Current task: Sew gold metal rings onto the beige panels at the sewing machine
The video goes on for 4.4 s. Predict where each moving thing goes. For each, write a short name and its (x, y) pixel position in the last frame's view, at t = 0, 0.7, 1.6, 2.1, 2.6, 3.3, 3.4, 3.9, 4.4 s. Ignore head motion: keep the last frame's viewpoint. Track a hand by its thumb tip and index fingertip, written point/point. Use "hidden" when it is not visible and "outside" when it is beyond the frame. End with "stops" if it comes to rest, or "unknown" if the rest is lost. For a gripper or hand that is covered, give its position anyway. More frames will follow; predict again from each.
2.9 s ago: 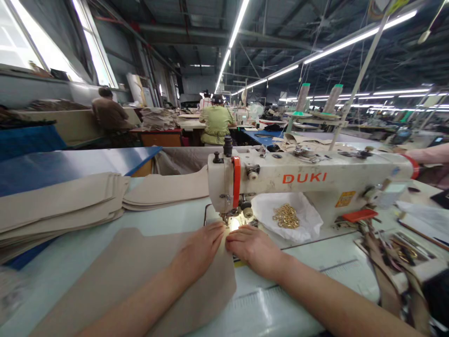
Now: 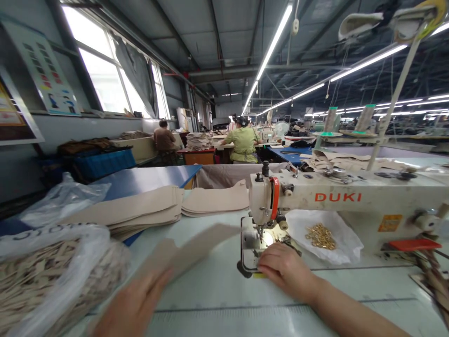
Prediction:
beige fabric panel: (172, 262) (214, 198) (212, 201) stops
beige fabric panel: (126, 206) (126, 206) (113, 210) (181, 280) (185, 304) (194, 306) (191, 308) (176, 305) (201, 269)
small beige fabric strip: hidden hidden hidden hidden hidden hidden outside (214, 266) (252, 261)
left hand: (161, 278)/(174, 274) (224, 210)/(220, 205) (151, 200)/(148, 197) (211, 309)/(222, 283) (248, 320)/(246, 323) outside outside (206, 274)/(217, 269) (249, 262)/(253, 260)
right hand: (259, 268)/(258, 271) (262, 261)/(262, 270) (263, 263)/(263, 272) (263, 267)/(256, 257) (245, 288)/(235, 271) (246, 288)/(238, 271) (246, 288)/(237, 271) (246, 278)/(237, 266) (256, 264)/(256, 263)

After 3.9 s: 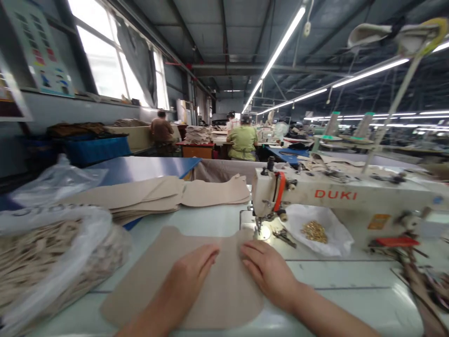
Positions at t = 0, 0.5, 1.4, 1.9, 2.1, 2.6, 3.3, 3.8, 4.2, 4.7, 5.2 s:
beige fabric panel: (182, 281) (206, 251) (200, 252) (198, 254) (191, 256) stops
small beige fabric strip: (217, 250) (253, 247) (239, 230) (242, 232) (242, 234) (245, 238) (248, 238) (248, 236) (248, 238) (246, 238) (245, 241)
gold metal ring: hidden hidden hidden (291, 231) (282, 234) (252, 237) (253, 238) (250, 236) (253, 237) (250, 237) (249, 240)
left hand: (210, 256)/(219, 253) (250, 249)/(253, 247) (238, 231)/(240, 229) (243, 236)/(242, 238) (243, 236)/(243, 239) (242, 240)/(244, 242) (244, 240)/(246, 246) (245, 238)/(247, 243) (246, 242)/(249, 241) (248, 238)/(245, 239) (251, 241)/(248, 240)
right hand: (246, 263)/(238, 252) (257, 249)/(256, 250) (304, 231)/(301, 234) (289, 230)/(288, 234) (282, 234)/(281, 236) (258, 243)/(252, 242) (257, 243)/(250, 235) (254, 238)/(251, 239) (257, 242)/(254, 240) (251, 238)/(252, 239) (248, 238)/(251, 241)

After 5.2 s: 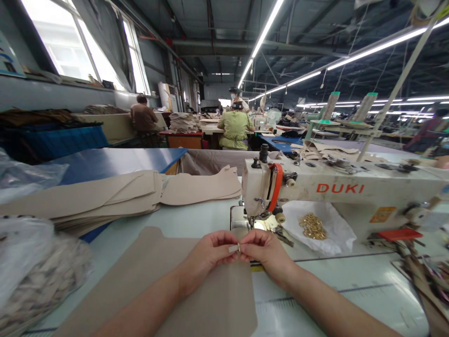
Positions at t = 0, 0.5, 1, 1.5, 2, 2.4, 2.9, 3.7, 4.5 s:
beige fabric panel: (161, 282) (161, 282) (161, 282) (161, 282) (161, 282) (161, 282) (160, 286) (163, 298) (166, 293)
small beige fabric strip: (234, 249) (235, 256) (236, 249) (238, 248) (238, 248) (238, 247) (251, 240) (243, 242) (246, 242)
gold metal ring: (239, 248) (236, 255) (238, 249) (240, 248) (240, 248) (241, 247) (256, 240) hidden hidden
left hand: (241, 249)/(238, 246) (233, 260)/(231, 256) (236, 251)/(230, 254) (239, 250)/(232, 247) (234, 250)/(234, 248) (236, 250)/(237, 256) (229, 238)/(233, 235) (236, 248)/(243, 252) (237, 243)/(241, 251)
right hand: (238, 247)/(242, 248) (232, 271)/(239, 255) (240, 250)/(243, 254) (239, 248)/(246, 252) (238, 249)/(243, 253) (245, 250)/(241, 255) (258, 241)/(258, 244) (241, 244)/(247, 247) (253, 248)/(248, 252)

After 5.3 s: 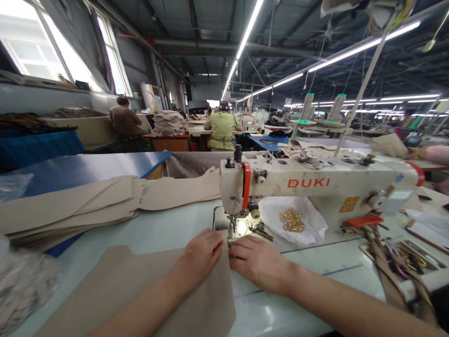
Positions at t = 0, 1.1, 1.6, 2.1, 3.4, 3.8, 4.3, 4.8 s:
beige fabric panel: (140, 292) (147, 282) (146, 283) (144, 287) (170, 254) (171, 252) (167, 266) (163, 271)
left hand: (220, 243)/(223, 250) (223, 241)/(225, 250) (223, 241)/(224, 251) (223, 241)/(224, 251) (233, 229)/(236, 233) (233, 228)/(236, 232) (232, 230)/(237, 232) (230, 238)/(236, 235)
right hand: (232, 271)/(233, 268) (227, 266)/(229, 269) (227, 265)/(228, 268) (227, 261)/(226, 263) (236, 243)/(237, 244) (236, 242)/(236, 243) (235, 245)/(235, 243) (234, 253)/(234, 251)

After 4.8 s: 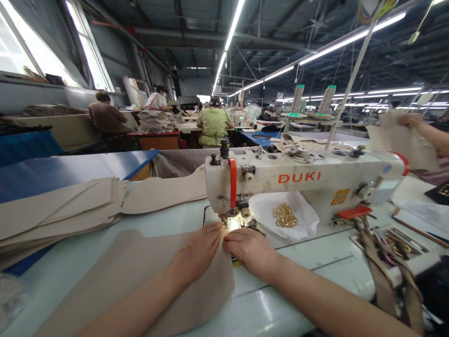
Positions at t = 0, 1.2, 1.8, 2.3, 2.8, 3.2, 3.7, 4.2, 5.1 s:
beige fabric panel: (144, 283) (149, 271) (106, 318) (107, 238) (162, 190) (165, 192) (166, 198) stops
beige fabric panel: (56, 203) (56, 203) (56, 203) (56, 203) (56, 203) (56, 203) outside outside (142, 289)
left hand: (220, 239)/(228, 235) (221, 231)/(227, 228) (204, 262)/(214, 246) (67, 275)/(96, 260) (184, 198)/(179, 191) (157, 198)/(144, 182) (48, 208)/(42, 203) outside (210, 328)/(200, 318)
right hand: (226, 254)/(225, 252) (227, 247)/(226, 248) (212, 273)/(211, 275) (214, 269)/(205, 266) (218, 263)/(212, 269) (218, 263)/(213, 271) (216, 265)/(214, 272) (217, 265)/(216, 271) (214, 280)/(205, 271)

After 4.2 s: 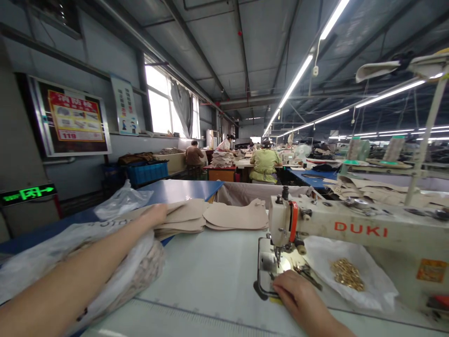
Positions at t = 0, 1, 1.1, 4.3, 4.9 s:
beige fabric panel: (165, 212) (222, 282) (219, 288) stops
left hand: (176, 204)/(174, 198) outside/(261, 330) (206, 315)/(213, 301) (110, 250)/(106, 259) (123, 257)/(116, 264)
right hand: (276, 287)/(273, 294) (272, 302)/(263, 292) (273, 301)/(265, 289) unknown

